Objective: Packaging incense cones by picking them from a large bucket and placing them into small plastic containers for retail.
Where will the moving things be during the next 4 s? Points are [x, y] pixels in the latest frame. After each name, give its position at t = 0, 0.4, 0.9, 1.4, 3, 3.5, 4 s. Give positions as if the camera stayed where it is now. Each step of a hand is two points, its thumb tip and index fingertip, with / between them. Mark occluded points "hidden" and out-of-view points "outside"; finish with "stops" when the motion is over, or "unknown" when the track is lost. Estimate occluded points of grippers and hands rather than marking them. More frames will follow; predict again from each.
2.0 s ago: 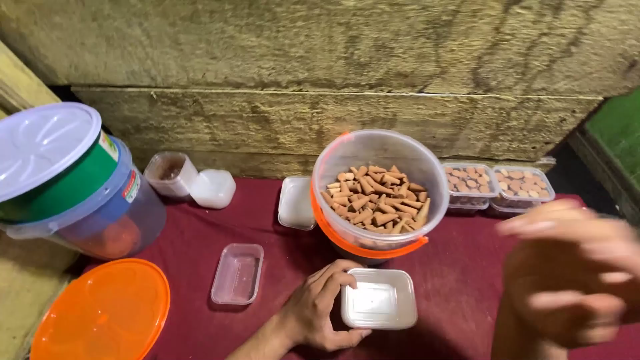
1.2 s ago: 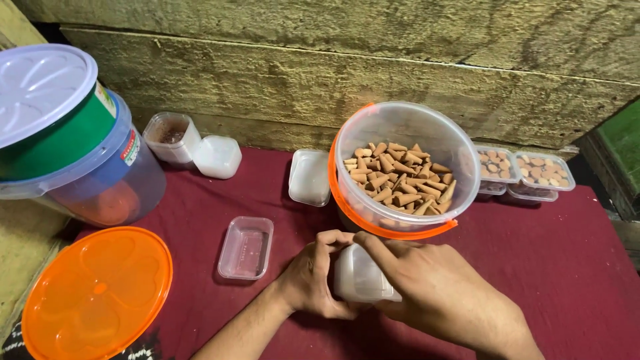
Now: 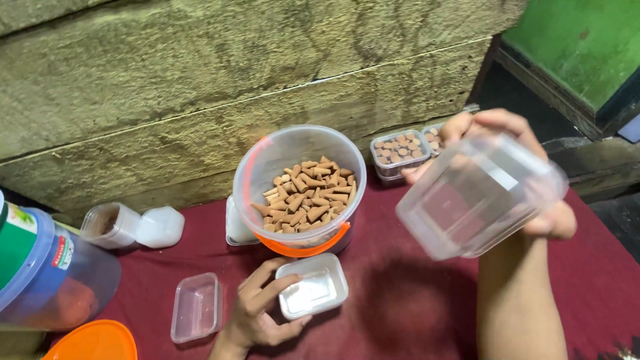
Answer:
stack of small plastic containers: [312, 286] [303, 284] [249, 292] [193, 267] [180, 280] [189, 267] [176, 250]
small clear plastic container: [480, 196] [600, 113] [577, 98] [510, 78] hidden hidden [458, 78]
left hand: [308, 315]/[299, 278] [300, 313]/[280, 286] [239, 322]/[225, 296] [190, 295]/[175, 287] [204, 288]/[173, 292] [223, 280]/[200, 279] [214, 261]/[181, 255]
right hand: [535, 224]/[481, 122] outside/[584, 65] [550, 119]/[570, 109] [517, 109]/[540, 90] unknown

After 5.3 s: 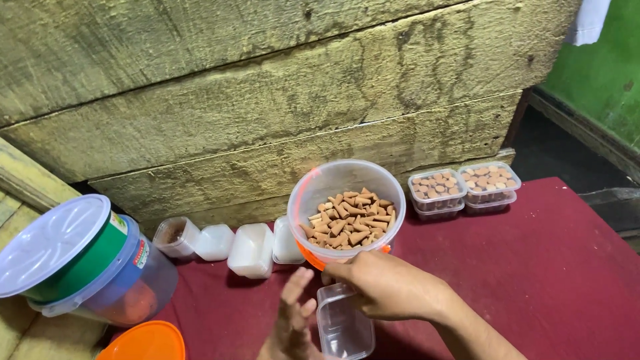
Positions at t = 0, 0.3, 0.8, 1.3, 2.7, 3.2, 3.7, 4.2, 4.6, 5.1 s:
small clear plastic container: [345, 322] [318, 307] [293, 297] [287, 291] [289, 315] [284, 312] [283, 311] [280, 314] [285, 300] [291, 293]
left hand: outside/[310, 304] [323, 357]/[282, 293] [271, 351]/[295, 271] [270, 317]/[272, 270] [255, 314]/[285, 275] [256, 301]/[301, 291] [259, 308]/[279, 274] [255, 312]/[276, 274] [257, 313]/[263, 271] [292, 322]/[286, 270]
right hand: [363, 296]/[336, 287] [336, 294]/[296, 255] [313, 320]/[297, 246] [324, 327]/[289, 274] [381, 211]/[337, 191] outside/[305, 325] outside/[284, 295] [294, 319]/[274, 276] [312, 279]/[291, 240] [303, 321]/[281, 267]

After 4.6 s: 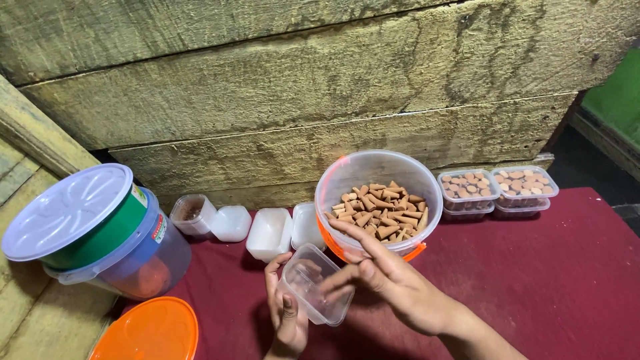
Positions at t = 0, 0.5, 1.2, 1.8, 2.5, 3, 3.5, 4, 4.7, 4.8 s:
small clear plastic container: [316, 286] [329, 280] [355, 322] [396, 329] [397, 321] [401, 320] [407, 320] [405, 323] stops
left hand: [288, 297]/[290, 255] [324, 309]/[315, 256] [375, 345]/[356, 280] outside/[384, 309] [387, 355]/[384, 304] [384, 353]/[380, 287] outside/[375, 282] [397, 353]/[389, 294] [389, 354]/[377, 291] [387, 355]/[374, 293]
right hand: [362, 268]/[330, 225] [341, 310]/[322, 253] [381, 352]/[323, 281] [401, 359]/[398, 281] [414, 350]/[401, 275] [421, 347]/[405, 270] outside/[413, 270] [413, 351]/[403, 290] [409, 340]/[408, 288] [408, 340]/[413, 289]

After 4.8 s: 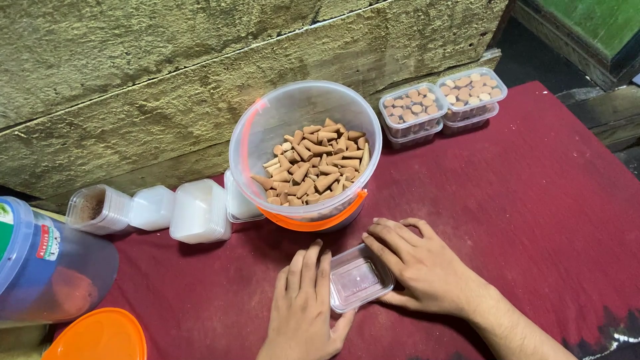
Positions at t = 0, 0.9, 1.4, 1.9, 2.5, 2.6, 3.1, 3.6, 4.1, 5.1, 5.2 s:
small clear plastic container: [359, 277] [351, 272] [356, 274] [358, 274] [358, 273] [358, 273] [357, 273] [358, 273] [356, 274] [331, 314] [336, 313]
clear bucket of incense cones with orange handle: [306, 156] [306, 156] [306, 156] [306, 156] [306, 156] [306, 156] [306, 156] [306, 156] [306, 156] [311, 166] [323, 167]
left hand: [352, 309]/[327, 253] [353, 305]/[331, 255] [357, 300]/[333, 251] [359, 302]/[325, 256] [361, 301]/[319, 265] [362, 302]/[319, 267] [363, 299]/[318, 304] [363, 299]/[321, 316] [361, 303]/[326, 301] [268, 211]/[225, 187] [291, 194]/[270, 181]
right hand: [369, 293]/[366, 239] [359, 309]/[363, 263] [364, 298]/[351, 245] [365, 302]/[363, 242] [367, 303]/[401, 267] [367, 302]/[403, 269] [365, 299]/[407, 283] [367, 299]/[408, 284] [369, 300]/[407, 287] [381, 345]/[381, 337] [384, 340]/[353, 320]

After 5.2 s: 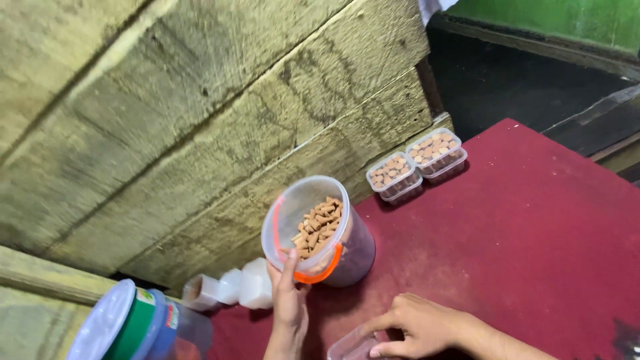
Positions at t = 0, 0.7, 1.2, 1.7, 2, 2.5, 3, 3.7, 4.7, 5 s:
clear bucket of incense cones with orange handle: [316, 230] [319, 241] [320, 244] [318, 228] [322, 226] [317, 230] [312, 227] stops
brown incense cone: hidden hidden hidden hidden hidden hidden hidden [286, 240] [391, 307] [392, 307]
left hand: [293, 252]/[284, 246] [316, 287]/[275, 255] [321, 300]/[284, 263] [306, 278]/[286, 251] [302, 278]/[283, 250] [281, 282]/[270, 254] [276, 281]/[264, 253] [281, 278]/[269, 254] stops
right hand: [372, 354]/[351, 342] [376, 297]/[375, 240] [370, 315]/[360, 250] [371, 293]/[371, 235] [380, 289]/[379, 230] [336, 253]/[325, 231] [332, 214]/[342, 221] [298, 241]/[289, 243] [394, 309]/[395, 306] [377, 301]/[369, 295]

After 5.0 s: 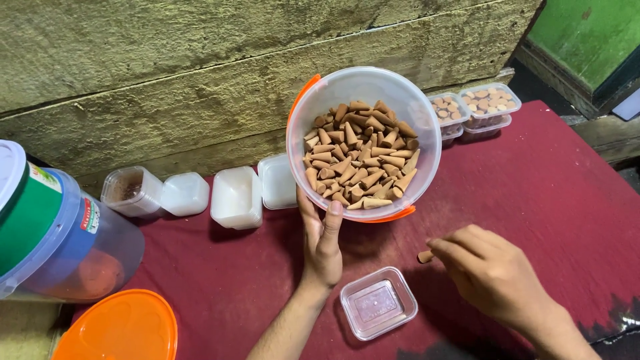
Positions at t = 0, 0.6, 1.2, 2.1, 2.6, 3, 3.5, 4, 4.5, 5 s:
handful of brown incense cones: hidden hidden hidden hidden hidden hidden hidden [359, 179] [368, 153] [397, 138]
left hand: [335, 204]/[306, 166] [334, 207]/[303, 169] [333, 207]/[305, 171] [343, 204]/[298, 171] [346, 203]/[300, 169] [346, 202]/[298, 168] [341, 203]/[298, 171] [338, 201]/[298, 168] [341, 204]/[302, 169] [356, 216]/[341, 180]
right hand: [438, 251]/[432, 243] [378, 203]/[359, 155] [365, 210]/[320, 152] [362, 201]/[341, 172] [381, 187]/[332, 158] [383, 186]/[332, 163] [380, 186]/[334, 167] [369, 192]/[347, 181] [374, 165]/[345, 142] [388, 152]/[377, 122]

